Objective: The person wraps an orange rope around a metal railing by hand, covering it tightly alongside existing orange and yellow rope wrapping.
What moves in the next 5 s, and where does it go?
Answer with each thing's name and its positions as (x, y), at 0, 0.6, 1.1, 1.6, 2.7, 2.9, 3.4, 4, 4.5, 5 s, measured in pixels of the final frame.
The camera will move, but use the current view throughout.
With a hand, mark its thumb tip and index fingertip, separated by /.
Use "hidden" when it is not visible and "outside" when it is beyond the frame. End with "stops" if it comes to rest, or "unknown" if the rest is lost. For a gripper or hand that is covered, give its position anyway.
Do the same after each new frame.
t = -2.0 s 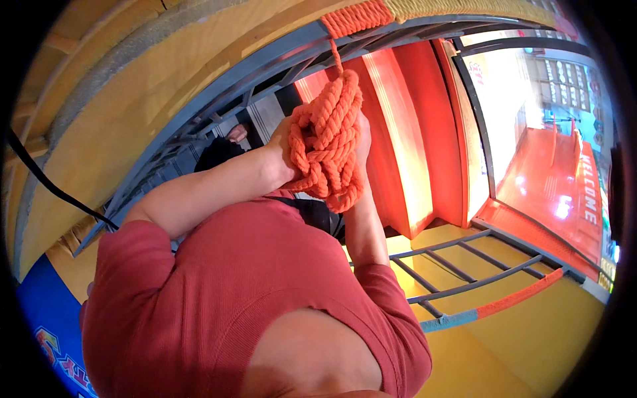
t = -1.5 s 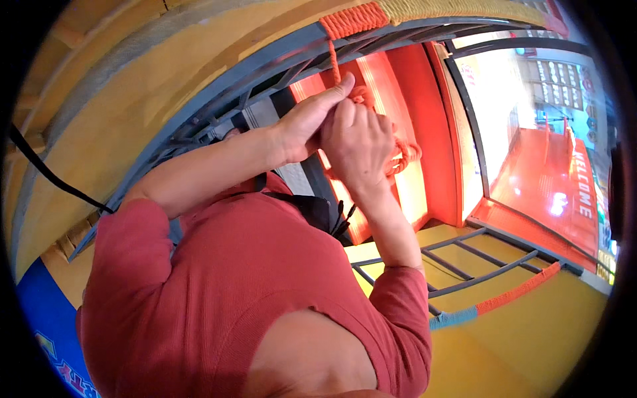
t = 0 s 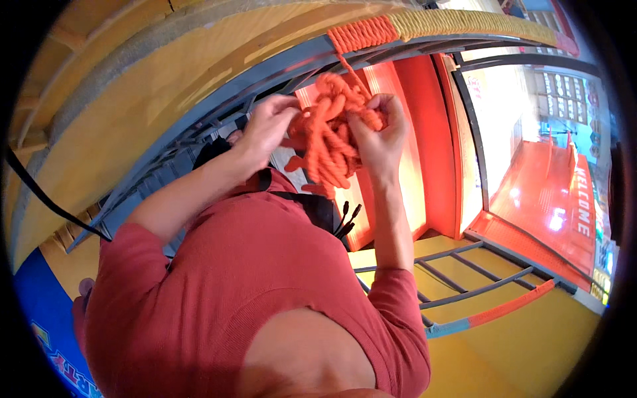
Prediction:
orange rope bundle: (328, 132) (343, 53) (319, 28) (311, 32) (328, 80) (334, 123) (353, 144) (328, 158) (350, 148) (365, 125)
left hand: (306, 109)/(308, 95) (361, 42)/outside outside (329, 16)/(311, 20) (333, 47)/(333, 57) (330, 64)/(331, 78) (353, 60)/(329, 37) (337, 56)/(339, 45) (335, 60)/(321, 34) (340, 67)/(320, 44)
right hand: (357, 117)/(368, 111) (351, 22)/outside (340, 71)/(345, 66) (317, 61)/(340, 39) (326, 85)/(346, 68) (344, 120)/(347, 119) (383, 140)/(377, 135) (372, 123)/(357, 133) (382, 116)/(369, 128) (401, 103)/(386, 116)

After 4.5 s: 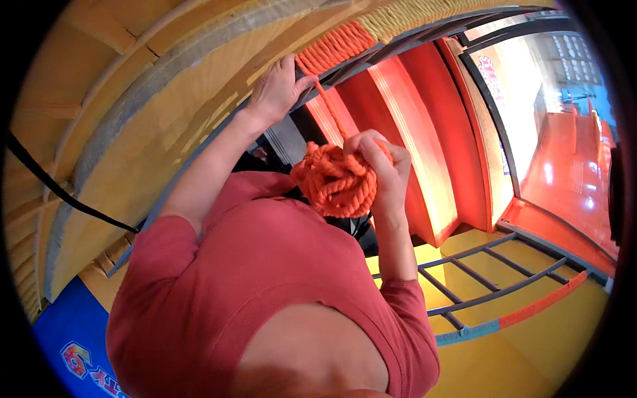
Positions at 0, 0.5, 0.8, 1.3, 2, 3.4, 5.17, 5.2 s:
orange rope bundle: (335, 179) (343, 155) (317, 172) (347, 140) (341, 139) (309, 40) (280, 58) (280, 57)
left hand: (315, 78)/(295, 54) (324, 83)/(298, 64) (342, 68)/(320, 48) (333, 68)/(326, 51) (323, 173)/(359, 95) (324, 56)/(328, 39) (295, 70)/(299, 50) (296, 71)/(299, 50)
right hand: (364, 138)/(353, 154) (380, 121)/(365, 139) (349, 139)/(339, 155) (370, 126)/(361, 137) (381, 92)/(364, 100) (333, 62)/(346, 57) (307, 80)/(348, 71) (308, 82)/(346, 72)

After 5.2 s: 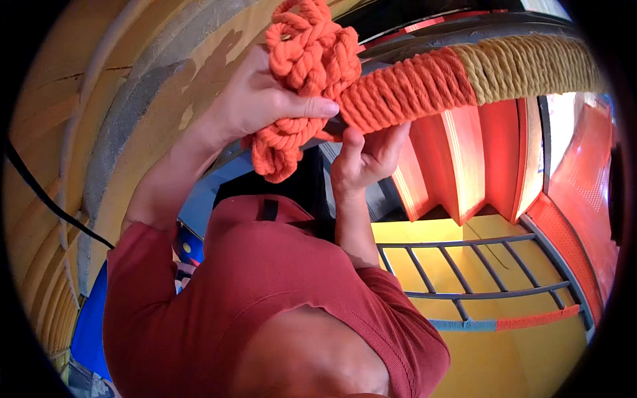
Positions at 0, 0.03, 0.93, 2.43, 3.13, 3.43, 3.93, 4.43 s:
orange rope bundle: (304, 80) (304, 78) (324, 65) (297, 108) (351, 157) (360, 174) (389, 200) (399, 195)
left hand: (332, 108)/(334, 58) (333, 109)/(333, 58) (354, 114)/(355, 48) (347, 55)/(359, 59) (324, 82)/(325, 69) (346, 101)/(340, 78) (359, 182)/(362, 161) (363, 184)/(357, 164)
right hand: (351, 126)/(409, 96) (352, 131)/(406, 96) (369, 74)/(427, 71) (335, 154)/(330, 60) (353, 137)/(352, 111) (370, 161)/(365, 146) (413, 181)/(427, 172) (403, 172)/(413, 164)

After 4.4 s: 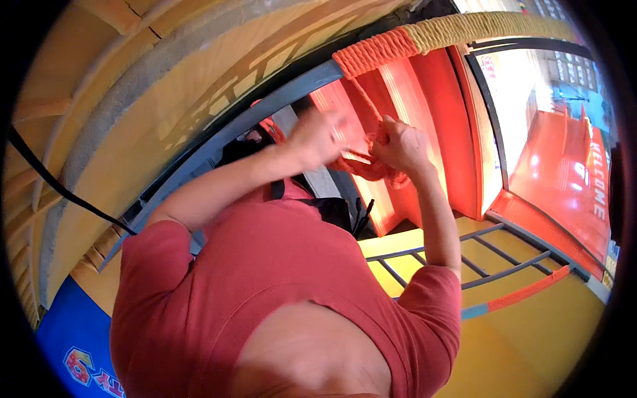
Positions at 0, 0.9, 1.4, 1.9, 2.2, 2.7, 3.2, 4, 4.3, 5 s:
orange rope bundle: (376, 161) (343, 135) (350, 145) (295, 112) (307, 97) (287, 105) (272, 72) (314, 35) (328, 42) (290, 44)
left hand: (349, 140)/(343, 124) (349, 78)/(336, 57) (362, 64)/(353, 51) (320, 78)/(332, 49) (330, 81)/(334, 57) (334, 89)/(341, 50) (334, 71)/(336, 53) (348, 40)/(344, 43) (350, 30)/(347, 38) (325, 32)/(324, 45)
right hand: (378, 140)/(385, 133) (351, 122)/(348, 113) (363, 113)/(362, 116) (298, 88)/(315, 97) (324, 71)/(326, 82) (296, 84)/(305, 80) (282, 92)/(319, 59) (319, 99)/(359, 78) (330, 84)/(350, 69) (336, 70)/(350, 41)

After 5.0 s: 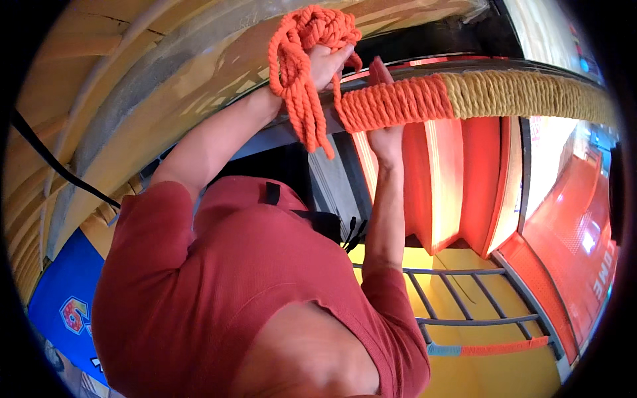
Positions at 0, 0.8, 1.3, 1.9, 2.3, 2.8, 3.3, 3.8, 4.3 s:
orange rope bundle: (307, 55) (313, 50) (351, 32) (326, 130) (352, 175) (353, 179) (348, 168) (323, 130) (322, 119)
left hand: (351, 45)/(348, 60) (310, 64)/(310, 75) (337, 115)/(346, 96) (349, 107)/(347, 88) (340, 99)/(341, 79) (376, 125)/(363, 73) (364, 107)/(370, 75) (364, 99)/(366, 65) (368, 100)/(371, 69)
right hand: (353, 101)/(379, 63) (334, 56)/(336, 35) (359, 28)/(361, 13) (329, 107)/(329, 79) (370, 162)/(374, 137) (390, 165)/(371, 151) (355, 176)/(372, 150) (349, 139)/(365, 115) (324, 122)/(346, 103)

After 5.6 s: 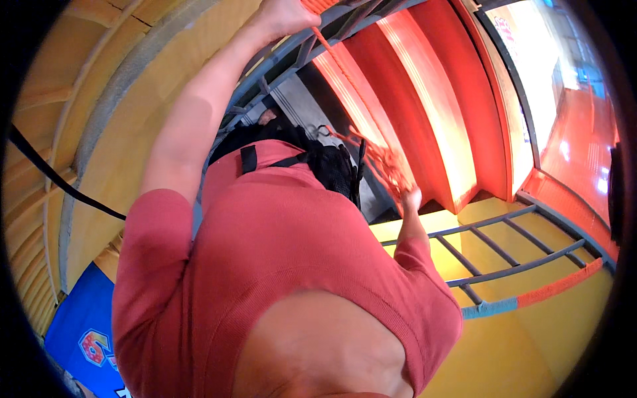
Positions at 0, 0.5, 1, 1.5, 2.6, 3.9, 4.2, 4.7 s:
orange rope bundle: (388, 169) (459, 177) (525, 240) (530, 274) (551, 290) outside outside outside
left hand: (330, 14)/outside (323, 16)/outside (336, 19)/outside (329, 17)/(310, 2) (327, 24)/outside outside outside (311, 1)/outside
right hand: (407, 190)/(411, 186) (484, 197)/(484, 185) (542, 263)/(552, 247) (533, 299)/(547, 284) (567, 312)/(581, 297) unknown

